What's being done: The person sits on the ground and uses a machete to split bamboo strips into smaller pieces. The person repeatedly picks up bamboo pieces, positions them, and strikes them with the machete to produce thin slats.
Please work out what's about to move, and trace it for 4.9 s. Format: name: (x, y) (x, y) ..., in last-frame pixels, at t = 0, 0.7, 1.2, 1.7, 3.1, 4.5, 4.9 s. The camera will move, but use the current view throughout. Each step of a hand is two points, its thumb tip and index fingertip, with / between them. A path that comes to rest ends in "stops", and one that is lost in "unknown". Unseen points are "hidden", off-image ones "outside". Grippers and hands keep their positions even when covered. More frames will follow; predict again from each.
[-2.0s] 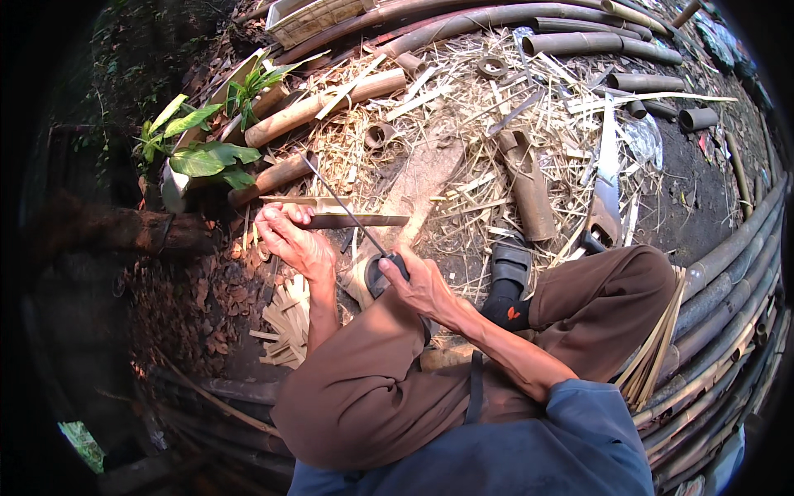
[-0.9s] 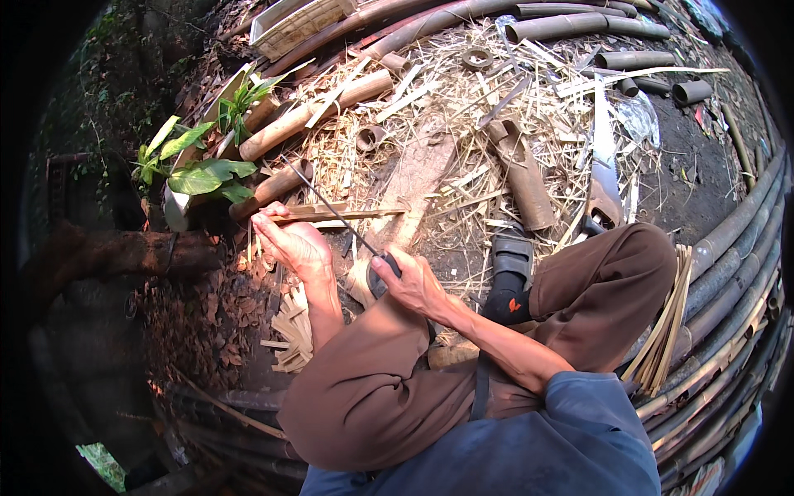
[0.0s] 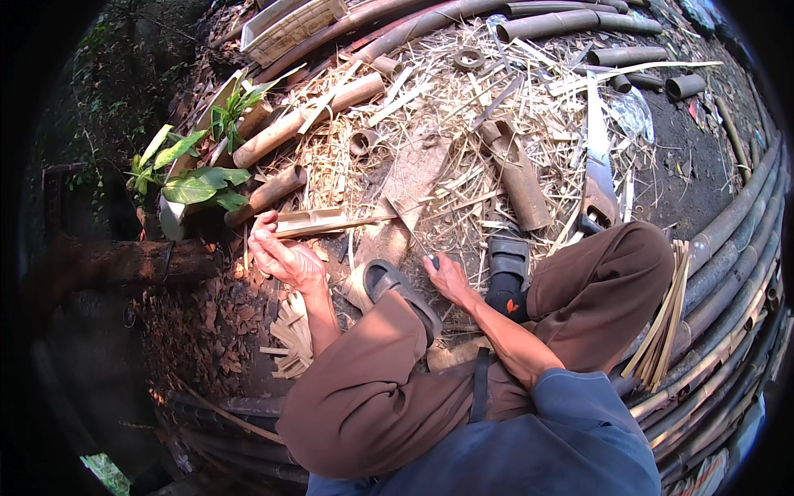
machete with dark handle: (408, 229) (367, 233) (382, 219) (356, 237) (408, 226) (397, 235) (348, 235)
flat bamboo strip: (330, 226) (336, 233) (341, 239) (328, 245) (337, 242) (340, 242) (325, 232)
left hand: (250, 235)/(269, 229) (255, 246)/(277, 250) (271, 253)/(289, 258) (265, 262)/(282, 263) (265, 266)/(280, 261) (259, 251)/(287, 249) (254, 254)/(274, 236)
right hand: (426, 260)/(439, 263) (394, 266)/(406, 264) (399, 252)/(409, 261) (386, 273)/(396, 271) (422, 254)/(433, 257) (413, 264)/(424, 267) (391, 269)/(400, 270)

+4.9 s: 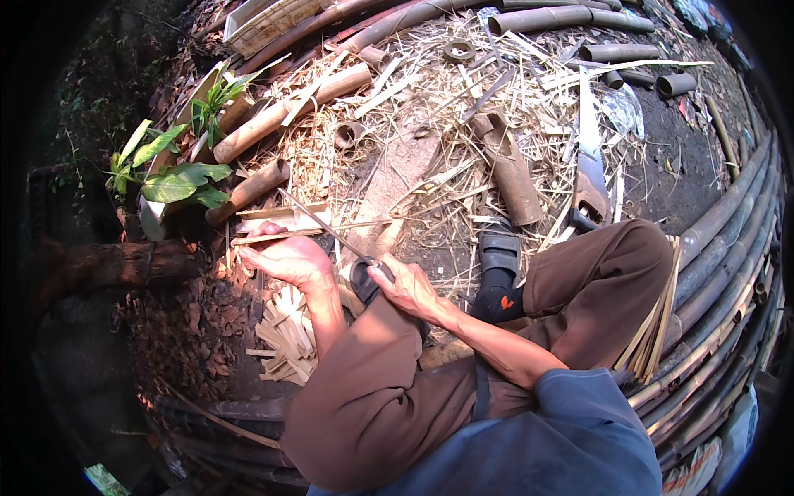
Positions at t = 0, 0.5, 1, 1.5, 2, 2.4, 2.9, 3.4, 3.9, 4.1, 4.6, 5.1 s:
machete with dark handle: (333, 232) (389, 237) (396, 225) (358, 237) (380, 225) (359, 232) (398, 232) (399, 203) (393, 175) (367, 182) (342, 198) (343, 201)
flat bamboo strip: (310, 231) (300, 240) (303, 232) (300, 248) (302, 246) (301, 243) (308, 247) (304, 221) (327, 211) (323, 220) (363, 220) (364, 220)
left hand: (233, 257)/(254, 237) (297, 225)/(292, 223) (293, 215)/(299, 217) (292, 235)/(312, 240) (300, 234)/(310, 233) (304, 233)/(311, 230) (318, 230)/(320, 224) (276, 215)/(286, 194) (305, 195)/(308, 183) (304, 217)/(332, 197) (351, 218)/(375, 219) (350, 218)/(376, 219)
right hand: (379, 267)/(388, 267) (404, 261)/(414, 268) (416, 254)/(425, 259) (383, 266)/(395, 265) (401, 255)/(412, 257) (393, 264)/(405, 263) (417, 258)/(427, 263) (416, 235)/(424, 251) (422, 257)/(416, 205) (401, 253)/(398, 202) (383, 236)/(390, 266) (386, 238)/(392, 265)

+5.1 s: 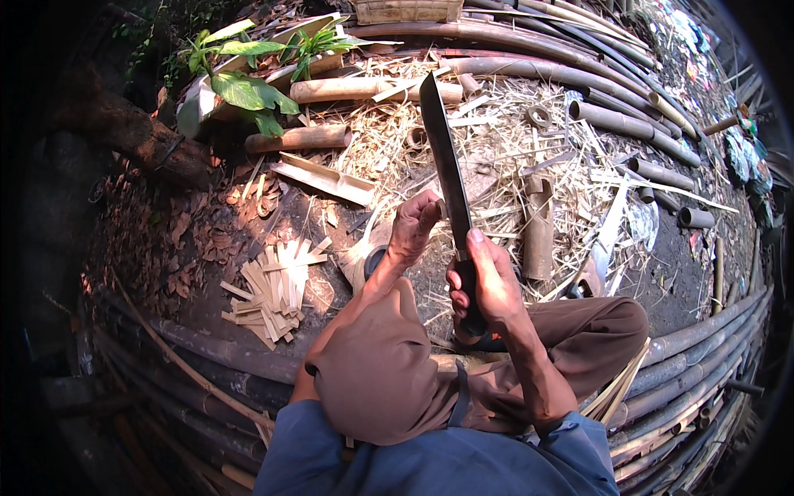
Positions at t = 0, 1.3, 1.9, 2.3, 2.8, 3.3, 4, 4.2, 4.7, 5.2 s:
machete with dark handle: (452, 186) (432, 176) (369, 191) (351, 215) (379, 221) (411, 226) (414, 235) (431, 231) (408, 220) (410, 226)
flat bamboo strip: (438, 211) (433, 220) (403, 226) (381, 221) (363, 217) (371, 215) (364, 217) (372, 213) (367, 216) (364, 216)
left hand: (432, 204)/(444, 215) (427, 213)/(442, 224) (377, 221)/(376, 240) (328, 211)/(337, 226) (299, 200)/(310, 216) (299, 190)/(306, 210) (289, 195)/(298, 215) (297, 194)/(307, 211) (290, 199)/(298, 218) (287, 203)/(299, 222)
right hand: (475, 228)/(460, 254) (450, 250)/(443, 216) (402, 264)/(407, 257) (399, 262)/(399, 276) (402, 259)/(403, 273) (417, 250)/(413, 262) (421, 253)/(422, 269) (431, 255)/(429, 268) (425, 258)/(423, 262) (426, 262)/(427, 270)

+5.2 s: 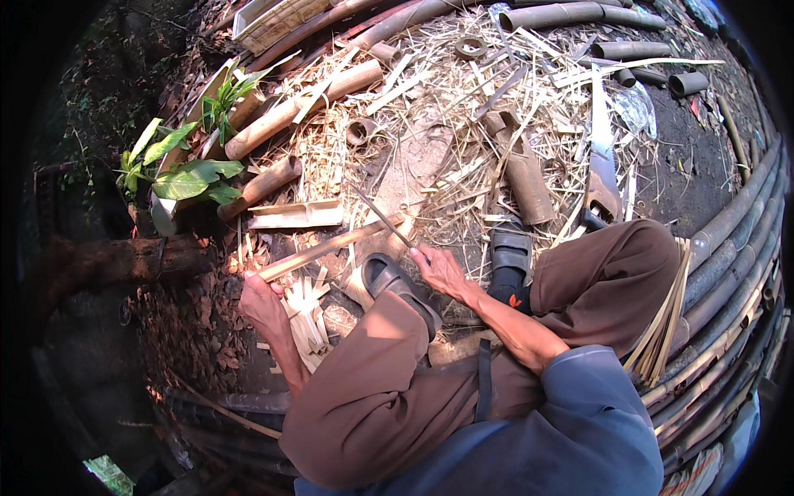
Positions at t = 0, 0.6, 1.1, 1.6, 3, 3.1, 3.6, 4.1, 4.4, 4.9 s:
machete with dark handle: (388, 224) (415, 231) (437, 220) (441, 231) (383, 187) (374, 192) (370, 201) (370, 204) (342, 185) (339, 183)
flat bamboo strip: (326, 247) (335, 210) (350, 207) (353, 214) (379, 214) (383, 221) (394, 218) (395, 219) (381, 215) (377, 214)
left hand: (249, 274)/(272, 281) (266, 203)/(287, 175) (297, 200)/(316, 184) (302, 203)/(324, 193) (365, 220)/(384, 220) (372, 221)/(392, 222) (382, 218)/(401, 219) (379, 218)/(400, 219) (364, 219)/(386, 220) (358, 220)/(384, 217)
right hand: (418, 254)/(425, 258) (424, 258)/(428, 237) (448, 267)/(448, 233) (449, 268)/(449, 234) (426, 235)/(422, 262) (419, 240)/(425, 274) (413, 243)/(412, 270) (410, 255)/(398, 232) (399, 257)/(386, 223) (394, 258)/(380, 218)

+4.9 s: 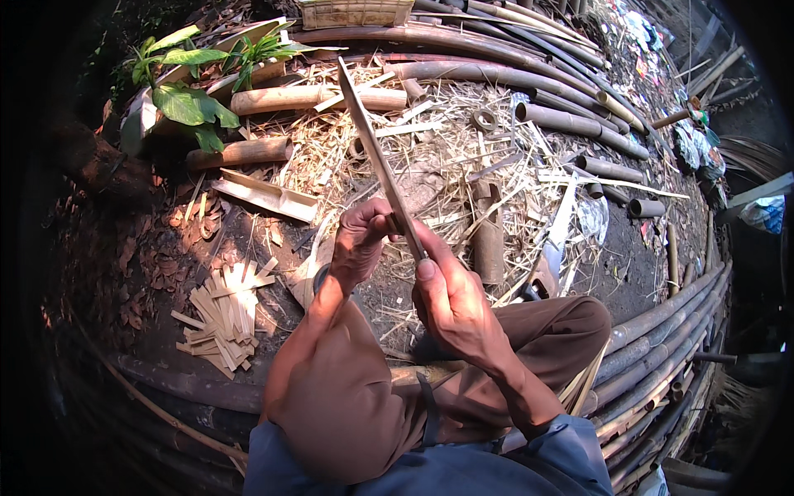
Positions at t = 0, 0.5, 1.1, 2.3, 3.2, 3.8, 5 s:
machete with dark handle: (388, 184) (382, 172) (370, 180) (325, 219) (316, 235) (329, 266) (368, 226)
flat bamboo strip: (392, 224) (383, 211) (375, 225) (350, 254) (344, 255) (351, 256) (384, 243)
left hand: (378, 223)/(392, 230) (367, 217)/(385, 214) (295, 213)/(304, 210) (321, 240)/(323, 262) (311, 251)/(312, 274) (372, 133)/(382, 114) (401, 122)/(398, 111)
right hand: (415, 264)/(405, 228) (412, 249)/(401, 219) (399, 243)/(392, 219) (360, 284)/(350, 254) (355, 309)/(351, 313) (352, 308)/(351, 304) (387, 259)/(375, 272)

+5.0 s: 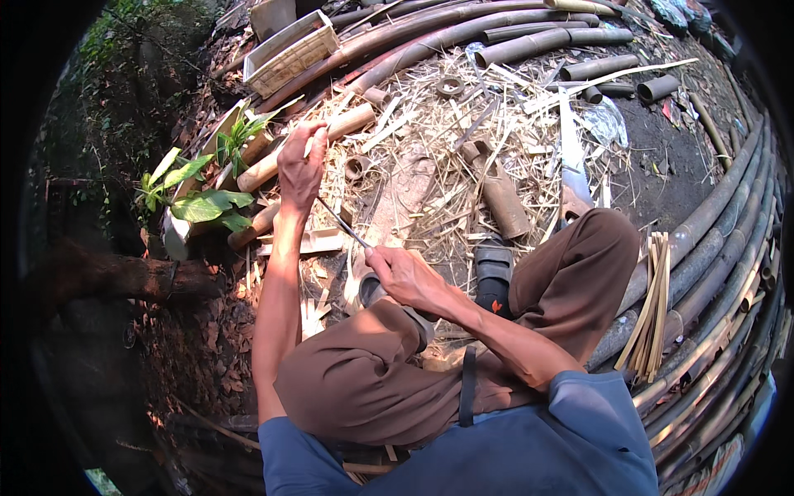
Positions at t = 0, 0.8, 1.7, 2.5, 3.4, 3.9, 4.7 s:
machete with dark handle: (347, 228) (407, 173) (401, 171) (398, 176) (409, 167) (390, 162) (402, 177)
flat bamboo strip: (367, 236) (390, 187) (378, 185) (379, 183) (383, 177) (376, 171) (393, 143)
left hand: (329, 139)/(327, 131) (403, 144)/(390, 146) (393, 140)/(380, 146) (391, 137)/(378, 144) (402, 112)/(400, 122) (375, 128)/(366, 116) (384, 126)/(367, 113)
right hand: (370, 248)/(374, 262) (419, 199)/(418, 198) (410, 198)/(416, 203) (410, 204)/(418, 211) (420, 190)/(431, 196) (397, 193)/(408, 200) (417, 204)/(423, 209)

